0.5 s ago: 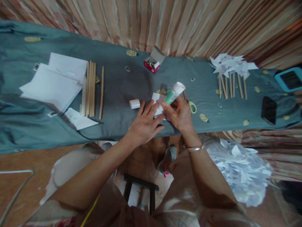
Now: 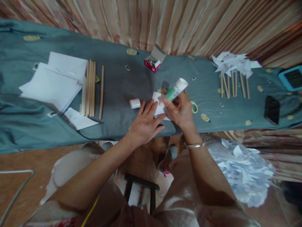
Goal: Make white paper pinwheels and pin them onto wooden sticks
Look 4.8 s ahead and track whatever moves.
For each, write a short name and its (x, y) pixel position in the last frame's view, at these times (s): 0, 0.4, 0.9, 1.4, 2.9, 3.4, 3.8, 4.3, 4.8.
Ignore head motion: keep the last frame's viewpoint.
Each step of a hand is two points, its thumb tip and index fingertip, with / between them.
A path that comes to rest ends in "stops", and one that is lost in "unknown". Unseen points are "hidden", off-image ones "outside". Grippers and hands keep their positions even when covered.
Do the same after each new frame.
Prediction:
green and white glue stick: (174, 93) (177, 94) (177, 97) (178, 92) (176, 104) (172, 106) (162, 107) (137, 94) (138, 94)
white glue stick cap: (135, 103) (135, 103) (135, 103) (135, 103) (150, 107) (151, 109) (143, 112) (125, 98) (123, 101)
white paper pinwheel sheet: (160, 105) (161, 105) (161, 106) (163, 107) (168, 113) (168, 113) (168, 113) (164, 107) (164, 107)
left hand: (161, 127)/(165, 116) (162, 126)/(165, 116) (162, 126)/(166, 116) (162, 126)/(165, 116) (153, 113)/(154, 102) (155, 113)/(156, 104) (154, 114)/(154, 104) (135, 100)/(132, 90) (166, 120)/(165, 119)
right hand: (164, 99)/(168, 98) (166, 101)/(171, 99) (166, 104)/(171, 103) (169, 96)/(172, 98) (179, 105)/(177, 104) (175, 106)/(172, 107) (165, 109)/(162, 107) (178, 118)/(170, 109) (179, 119)/(169, 109)

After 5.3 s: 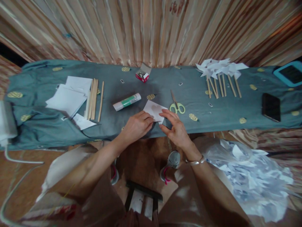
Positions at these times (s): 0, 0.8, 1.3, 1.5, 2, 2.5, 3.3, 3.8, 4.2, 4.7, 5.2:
white paper pinwheel sheet: (154, 112) (154, 120) (154, 121) (154, 120) (154, 120) (154, 120) (154, 120) (148, 117) (148, 117) (151, 120) (152, 120)
left hand: (153, 123)/(154, 123) (154, 133)/(155, 131) (153, 131)/(155, 131) (153, 131)/(155, 131) (153, 130)/(155, 131) (154, 131)/(155, 131) (150, 130)/(153, 129) (150, 130)/(152, 126) (148, 129)/(149, 128) (149, 132)/(149, 132) (149, 133)/(151, 130)
right hand: (161, 125)/(158, 116) (157, 128)/(157, 128) (158, 126)/(157, 127) (158, 126)/(158, 127) (158, 126)/(158, 128) (158, 127)/(155, 123) (165, 128)/(156, 120) (160, 129)/(153, 123) (159, 131)/(154, 124) (157, 128)/(155, 130) (155, 125)/(154, 127)

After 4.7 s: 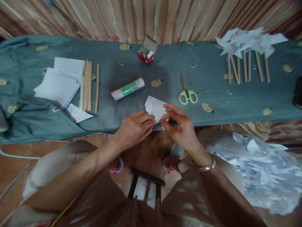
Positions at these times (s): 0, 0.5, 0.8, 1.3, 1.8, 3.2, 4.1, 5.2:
white paper pinwheel sheet: (156, 112) (157, 111) (156, 112) (156, 111) (156, 111) (155, 110) (150, 108) (150, 107)
left hand: (154, 125)/(154, 125) (154, 126)/(156, 123) (153, 126)/(155, 125) (154, 125)/(154, 125) (155, 126)/(154, 125) (154, 124)/(155, 125) (147, 115)/(147, 112) (151, 121)/(152, 119)
right hand: (163, 121)/(161, 122) (161, 117)/(159, 119) (160, 117)/(159, 119) (160, 117)/(159, 118) (159, 116)/(159, 118) (164, 120)/(154, 115) (167, 120)/(157, 115) (163, 121)/(157, 115)

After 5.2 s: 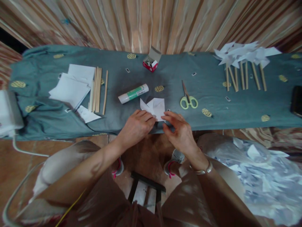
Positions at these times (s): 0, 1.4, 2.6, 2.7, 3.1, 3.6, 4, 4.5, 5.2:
left hand: (154, 123)/(155, 121) (156, 128)/(158, 124) (155, 128)/(155, 128) (155, 128)/(155, 128) (155, 127)/(155, 128) (155, 127)/(155, 128) (155, 127)/(155, 128) (155, 128)/(156, 126) (150, 121)/(152, 120)
right hand: (166, 124)/(160, 118) (163, 120)/(160, 120) (160, 117)/(159, 119) (160, 117)/(159, 120) (160, 118)/(159, 119) (160, 118)/(157, 117) (160, 119)/(155, 116) (160, 125)/(152, 117) (170, 119)/(164, 108)

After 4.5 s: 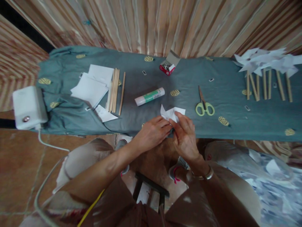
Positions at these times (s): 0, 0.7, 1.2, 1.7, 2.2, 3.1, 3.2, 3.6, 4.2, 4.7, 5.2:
left hand: (170, 132)/(171, 130) (166, 124)/(167, 124) (172, 130)/(170, 125) (170, 128)/(170, 128) (174, 132)/(172, 131) stops
right hand: (175, 129)/(167, 121) (187, 124)/(181, 113) (186, 126)/(178, 119) (187, 131)/(179, 123) (182, 128)/(180, 127) (177, 124)/(175, 124) (176, 124)/(175, 124) (176, 124)/(176, 124) (176, 125)/(175, 124) (177, 126)/(176, 124) (179, 128)/(177, 125)

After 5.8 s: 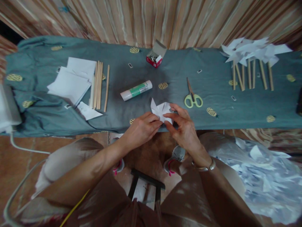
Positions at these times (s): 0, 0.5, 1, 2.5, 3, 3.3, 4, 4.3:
white paper pinwheel sheet: (160, 112) (160, 112) (160, 112) (156, 114) (153, 113) (152, 113) (158, 104) (160, 103)
left hand: (161, 127)/(161, 126) (160, 127)/(161, 126) (160, 126)/(162, 126) (153, 112)/(151, 112) (156, 118)/(151, 107) (156, 119)/(152, 107) (161, 109)/(154, 97) (162, 108)/(154, 95)
right hand: (167, 121)/(163, 117) (167, 121)/(160, 115) (164, 126)/(159, 116) (164, 121)/(155, 116) (153, 131)/(152, 115) (160, 128)/(152, 116) (162, 109)/(165, 97) (159, 105)/(169, 90)

